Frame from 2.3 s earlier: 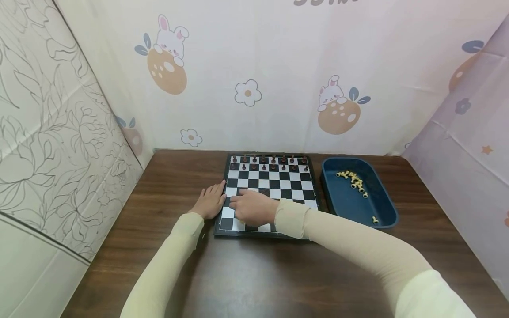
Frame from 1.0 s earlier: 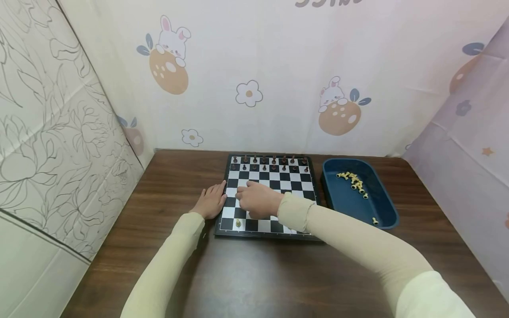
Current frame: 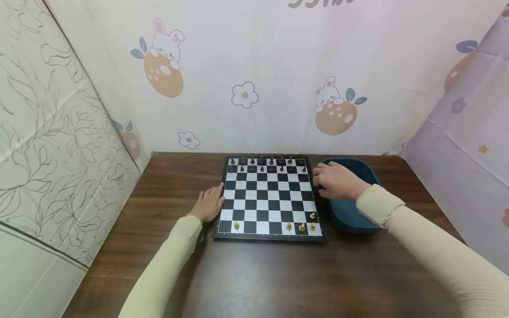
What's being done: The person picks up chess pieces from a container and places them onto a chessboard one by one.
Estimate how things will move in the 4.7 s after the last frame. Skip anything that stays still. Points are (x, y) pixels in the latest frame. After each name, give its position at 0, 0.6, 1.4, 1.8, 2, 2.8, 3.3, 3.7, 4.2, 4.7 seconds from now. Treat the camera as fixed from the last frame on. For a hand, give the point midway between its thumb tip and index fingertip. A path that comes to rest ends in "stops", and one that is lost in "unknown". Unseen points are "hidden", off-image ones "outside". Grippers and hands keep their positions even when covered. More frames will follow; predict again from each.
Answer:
gold chess pawn: (372, 219) (372, 219) hidden hidden hidden hidden (323, 197) (312, 203) (301, 212) (299, 214)
right hand: (326, 190) (359, 200) (374, 214) (374, 216) (373, 216) (360, 199) (333, 198) (319, 205) (308, 212) (306, 216)

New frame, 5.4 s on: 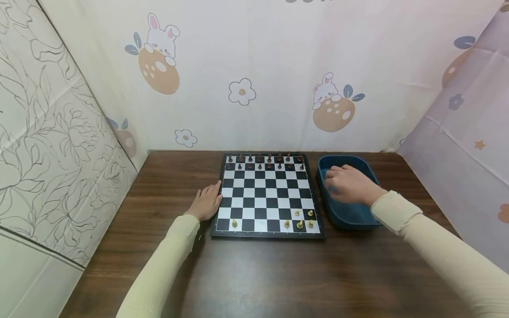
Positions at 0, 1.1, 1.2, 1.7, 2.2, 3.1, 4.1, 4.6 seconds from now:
gold chess queen: hidden hidden hidden hidden hidden (353, 183) (327, 180) (311, 186)
right hand: (338, 193) (362, 180) (361, 179) (361, 178) (361, 179) (363, 183) (338, 180) (322, 185)

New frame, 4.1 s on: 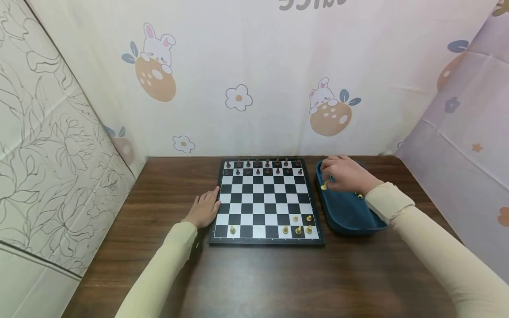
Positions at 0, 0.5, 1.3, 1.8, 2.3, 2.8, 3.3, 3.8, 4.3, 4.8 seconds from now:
gold chess queen: (324, 185) (308, 191) (280, 208) (265, 221) (260, 229) stops
right hand: (335, 184) (319, 190) (288, 205) (271, 216) (263, 224) (262, 225) (281, 215) (317, 198) (341, 185) (347, 180)

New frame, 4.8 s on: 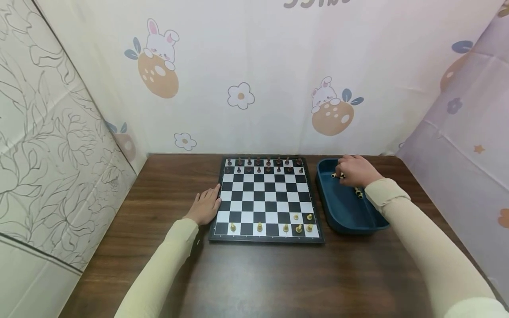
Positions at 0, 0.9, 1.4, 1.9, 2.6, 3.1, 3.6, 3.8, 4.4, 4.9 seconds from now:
gold chess rook: hidden hidden hidden hidden (342, 178) (337, 177) (320, 179) (312, 179) (278, 191) (254, 204)
right hand: (348, 180) (350, 180) (349, 178) (351, 177) (354, 179) (349, 177) (331, 175) (322, 176) (286, 187) (261, 200)

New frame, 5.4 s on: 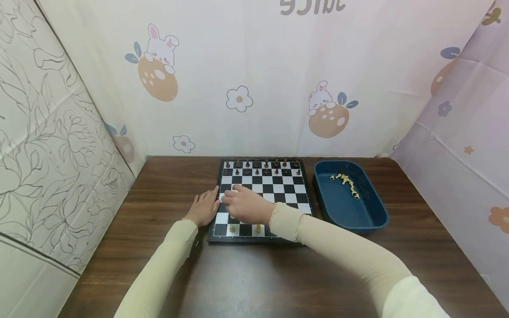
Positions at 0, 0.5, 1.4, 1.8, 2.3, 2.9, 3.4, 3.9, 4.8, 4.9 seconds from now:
gold chess rook: (231, 216) hidden hidden hidden (218, 231) stops
right hand: (236, 211) (226, 223) (219, 231) (225, 227) (257, 197) (303, 171) (328, 165) (350, 171) (356, 187) (357, 188)

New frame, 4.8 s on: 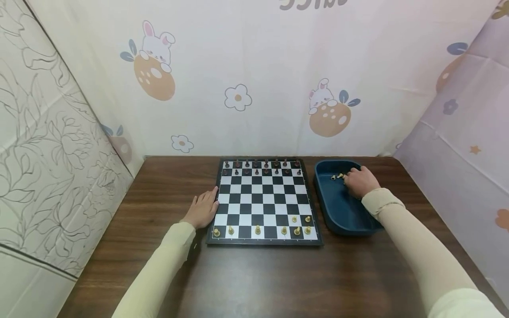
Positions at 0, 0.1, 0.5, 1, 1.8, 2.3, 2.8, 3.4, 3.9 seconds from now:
gold chess bishop: hidden hidden hidden hidden (343, 183) (329, 182) (317, 186) (306, 190) (295, 194)
right hand: (358, 187) (359, 188) (360, 188) (359, 189) (351, 185) (339, 183) (328, 186) (314, 189) (304, 193)

